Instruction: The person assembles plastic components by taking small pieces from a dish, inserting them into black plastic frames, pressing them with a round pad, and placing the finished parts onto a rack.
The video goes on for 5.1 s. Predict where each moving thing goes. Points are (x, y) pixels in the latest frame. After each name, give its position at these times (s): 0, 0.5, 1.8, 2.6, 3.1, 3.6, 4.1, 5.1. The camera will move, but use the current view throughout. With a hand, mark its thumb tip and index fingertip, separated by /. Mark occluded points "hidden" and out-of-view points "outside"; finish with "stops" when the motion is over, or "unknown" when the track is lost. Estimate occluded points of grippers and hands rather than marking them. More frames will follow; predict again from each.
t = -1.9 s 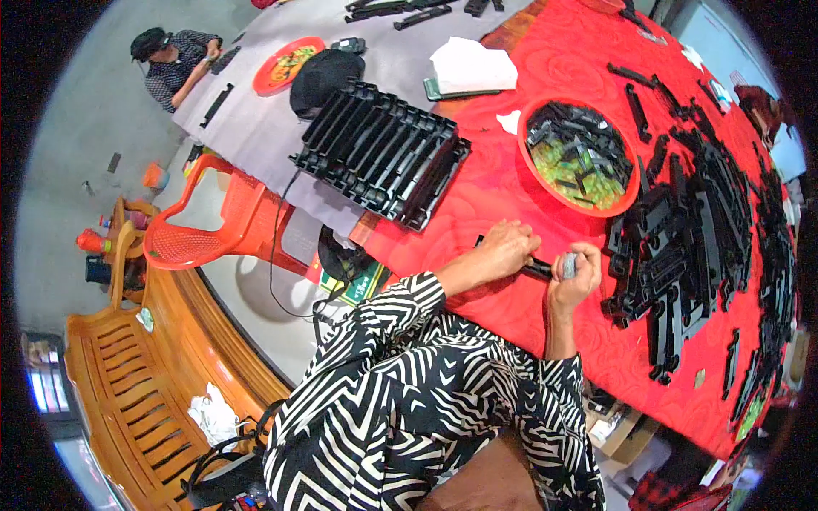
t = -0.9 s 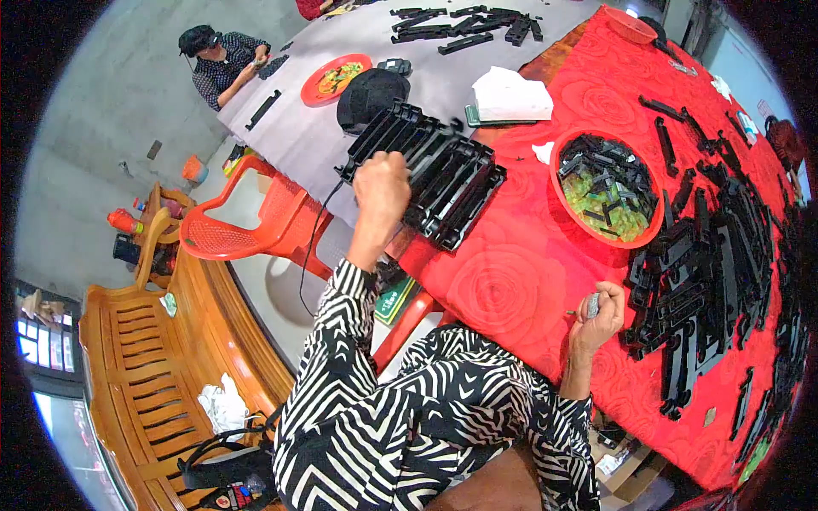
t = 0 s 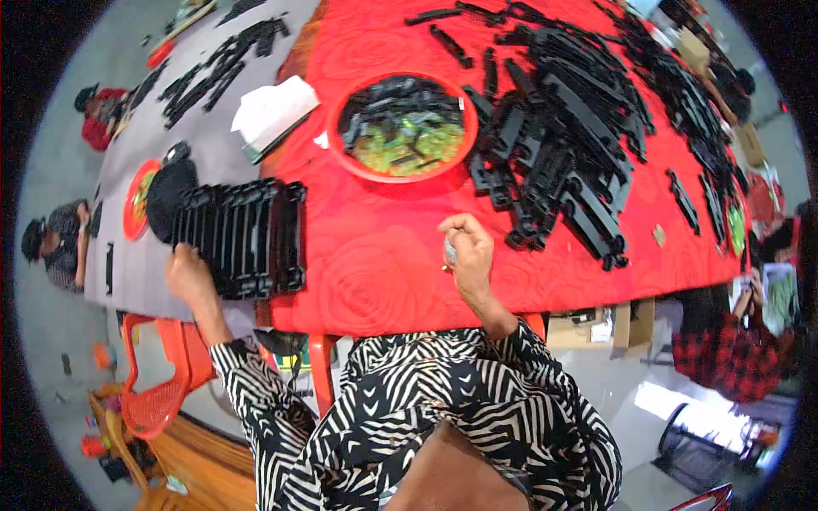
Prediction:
gray round-handled pressing tool: (451, 249) (565, 211) (463, 236) (477, 230) (489, 224) (483, 216) (494, 179) hidden
left hand: (190, 251)/(188, 252) (409, 270)/(401, 273) (410, 258)/(410, 234) (413, 257)/(408, 235) (409, 256)/(402, 234) (409, 261)/(400, 244) stops
right hand: (452, 230)/(445, 230) (557, 197)/(565, 203) (451, 256)/(448, 236) (478, 226)/(472, 216) (497, 219)/(487, 211) (502, 209)/(481, 201) (482, 170)/(477, 165) (423, 158)/(422, 155)

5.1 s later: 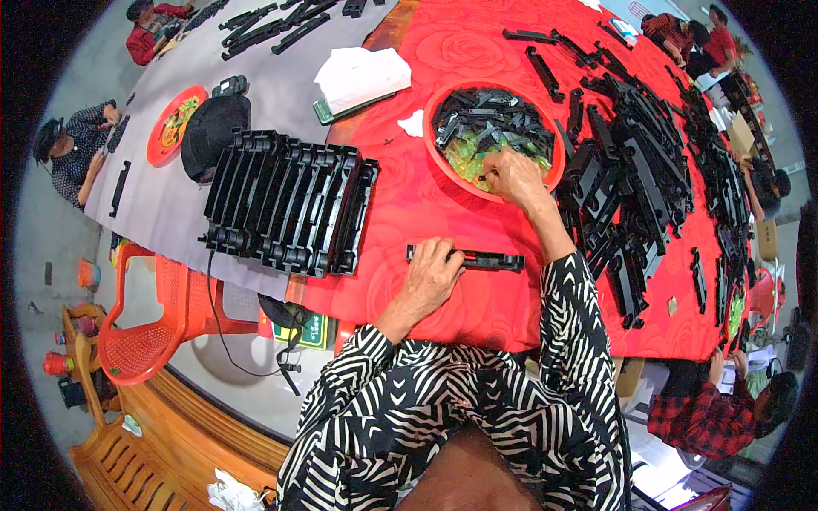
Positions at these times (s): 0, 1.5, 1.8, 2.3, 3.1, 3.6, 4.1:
gray round-handled pressing tool: hidden (527, 223) (505, 262) (510, 279) (492, 264) (491, 266) hidden
small translucent yellow-green insert: hidden (491, 225) (476, 260) (485, 280) (467, 259) stops
left hand: (460, 270)/(459, 256) (465, 266)/(461, 248) (471, 270)/(471, 262) (478, 287)/(474, 280) (445, 272)/(446, 249) (448, 273)/(451, 252) (450, 278)/(460, 260)
right hand: (492, 175)/(492, 172) (501, 215)/(498, 215) (483, 259)/(485, 258) (492, 277)/(496, 275) (480, 254)/(491, 259) stops

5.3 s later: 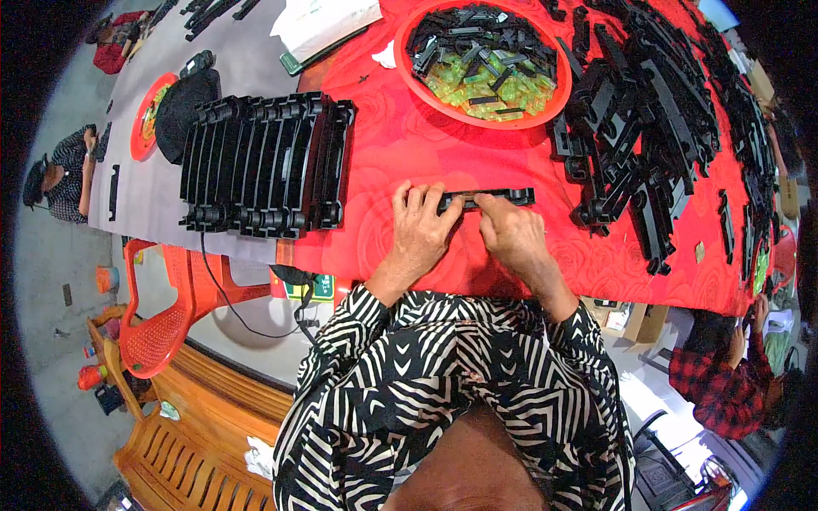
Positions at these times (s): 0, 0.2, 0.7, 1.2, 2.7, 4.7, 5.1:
gray round-handled pressing tool: hidden hidden hidden hidden (487, 182) (625, 210) (624, 244)
left hand: (449, 217)/(458, 197) (448, 216)/(455, 196) (446, 216)/(454, 201) (446, 214)/(459, 197) (450, 210)/(452, 197) (454, 199)/(458, 184) (454, 197)/(457, 184)
right hand: (486, 219)/(480, 198) (488, 217)/(477, 197) (484, 217)/(474, 198) (482, 218)/(472, 196) (499, 169)/(479, 156) (618, 204)/(630, 197) (622, 237)/(627, 236)

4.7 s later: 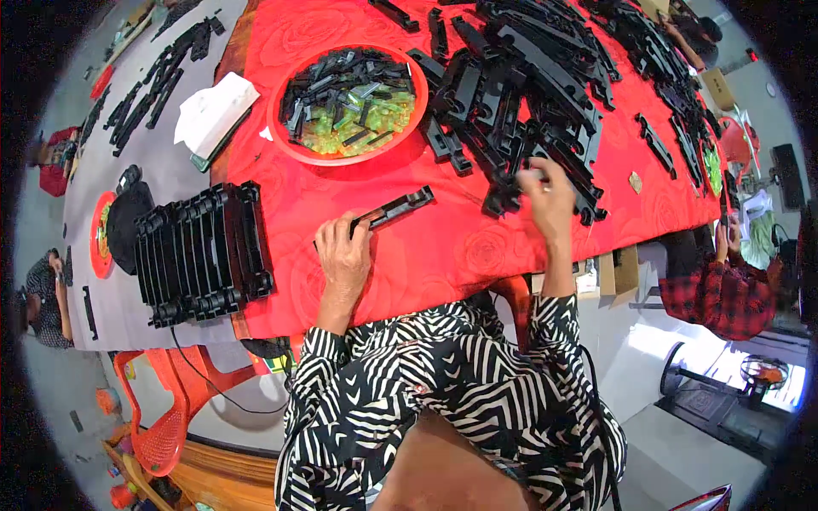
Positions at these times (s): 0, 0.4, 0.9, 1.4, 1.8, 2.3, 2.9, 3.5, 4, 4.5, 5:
gray round-handled pressing tool: (532, 178) (551, 209) (524, 215) (514, 222) (519, 220) (512, 180) hidden hidden hidden (411, 95) (420, 184)
small black plastic strip: hidden hidden hidden hidden hidden hidden hidden hidden hidden (374, 114) (374, 206)
right hand: (522, 175)/(533, 163) (546, 204)/(551, 200) (518, 209)/(520, 201) (509, 217)/(513, 208) (512, 217)/(516, 208) (503, 170)/(506, 161) (382, 110)/(371, 105) (376, 114)/(373, 112) (384, 111)/(376, 99) (387, 103)/(391, 102) (389, 189)/(393, 182)

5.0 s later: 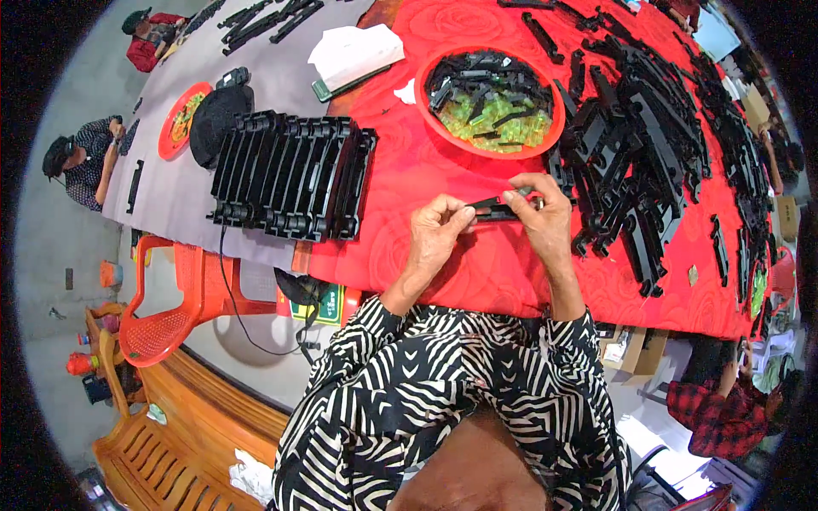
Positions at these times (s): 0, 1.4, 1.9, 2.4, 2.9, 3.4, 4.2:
gray round-handled pressing tool: (533, 201) (514, 213) (513, 215) (510, 215) (506, 216) (504, 218) hidden
left hand: (469, 209)/(471, 212) (456, 231)/(456, 218) (456, 230)/(456, 218) (456, 229)/(456, 216) (454, 212)/(447, 203) (464, 213)/(453, 209) (463, 214)/(450, 210)
right hand: (505, 193)/(510, 189) (495, 209)/(502, 215) (493, 206)/(500, 213) (492, 207)/(500, 214) (492, 209)/(503, 214) (489, 208)/(501, 214) (494, 237)/(493, 217)

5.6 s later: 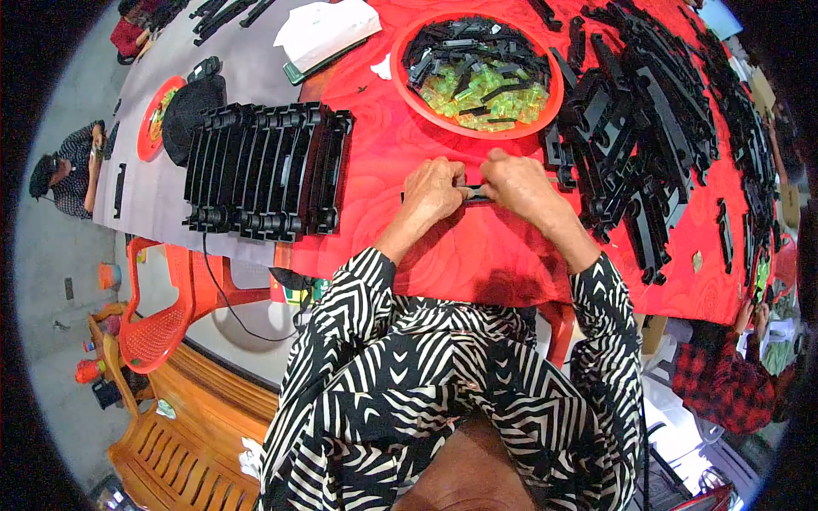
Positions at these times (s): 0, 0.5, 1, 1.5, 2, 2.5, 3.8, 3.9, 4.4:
long black plastic frame: (470, 195) (481, 194) (478, 195) (476, 195) (474, 197) (474, 195) (453, 201) (450, 200) (435, 196)
gray round-handled pressing tool: hidden (518, 175) (505, 176) (510, 175) (501, 180) (509, 175) hidden hidden hidden
small black plastic strip: (473, 193) (483, 191) (480, 192) (481, 192) (477, 194) (478, 192) (460, 199) (456, 198) (434, 193)
left hand: (469, 194)/(454, 188) (470, 194)/(452, 189) (470, 195)/(453, 190) (470, 195)/(453, 189) (470, 196)/(452, 190) (472, 195)/(452, 190) (448, 197)/(441, 187) (445, 192)/(438, 177) (447, 211)/(435, 206)
right hand: (490, 181)/(498, 179) (546, 150)/(512, 150) (524, 149)/(498, 156) (528, 148)/(504, 156) (517, 151)/(494, 164) (525, 148)/(501, 158) (487, 222)/(497, 201) (485, 222)/(496, 204) (458, 241)/(475, 229)

